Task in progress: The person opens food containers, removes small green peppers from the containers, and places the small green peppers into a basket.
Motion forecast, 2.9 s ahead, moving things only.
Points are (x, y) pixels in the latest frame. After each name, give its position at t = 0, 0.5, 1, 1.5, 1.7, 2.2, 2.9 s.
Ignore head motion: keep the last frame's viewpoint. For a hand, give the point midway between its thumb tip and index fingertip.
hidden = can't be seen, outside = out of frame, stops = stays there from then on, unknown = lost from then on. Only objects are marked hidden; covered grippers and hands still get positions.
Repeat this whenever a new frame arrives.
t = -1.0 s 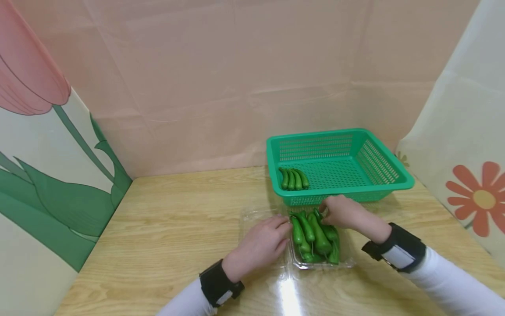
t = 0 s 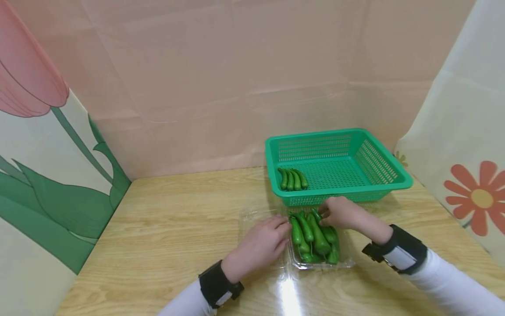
small green pepper: (327, 231) (327, 231) (327, 231) (327, 227) (328, 220) (326, 199) (316, 168)
right hand: (332, 219) (331, 221) (329, 221) (330, 215) (331, 209) (331, 188) (323, 158)

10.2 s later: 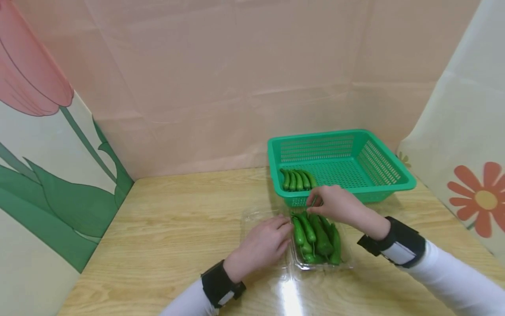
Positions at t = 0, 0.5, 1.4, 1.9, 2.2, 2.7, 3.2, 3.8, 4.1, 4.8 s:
small green pepper: (309, 229) (309, 229) (309, 230) (309, 231) (308, 230) (309, 230) (312, 228) (314, 227) (317, 221) (321, 199)
right hand: (321, 209) (320, 219) (318, 225) (317, 225) (316, 226) (315, 224) (317, 219) (319, 216) (322, 210) (326, 186)

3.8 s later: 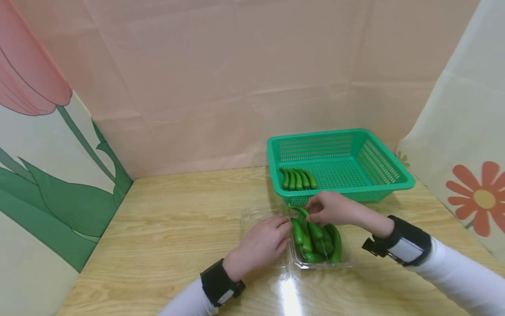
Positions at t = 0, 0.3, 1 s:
small green pepper: (314, 226) (317, 220) (321, 198)
right hand: (319, 216) (321, 209) (325, 186)

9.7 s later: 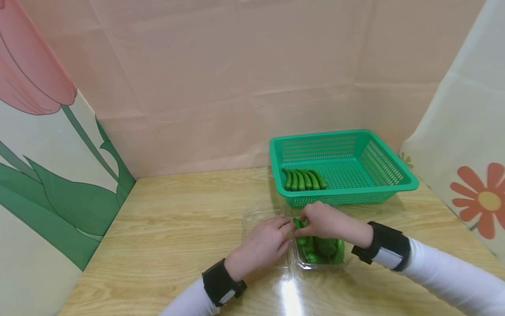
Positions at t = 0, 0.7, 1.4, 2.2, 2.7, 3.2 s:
small green pepper: (301, 233) (302, 234) (303, 233) (306, 227) (303, 222) (301, 213)
right hand: (312, 233) (311, 233) (311, 232) (316, 223) (312, 218) (311, 208)

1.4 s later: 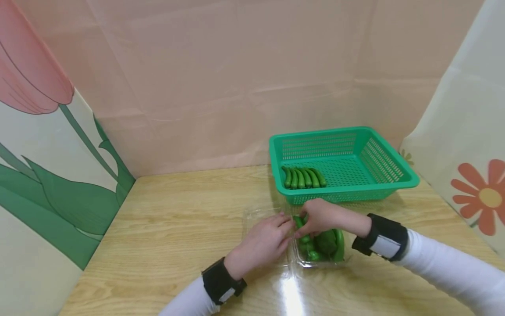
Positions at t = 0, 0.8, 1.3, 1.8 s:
small green pepper: (303, 231) (306, 225) (303, 220) (301, 211)
right hand: (311, 230) (316, 222) (312, 216) (311, 206)

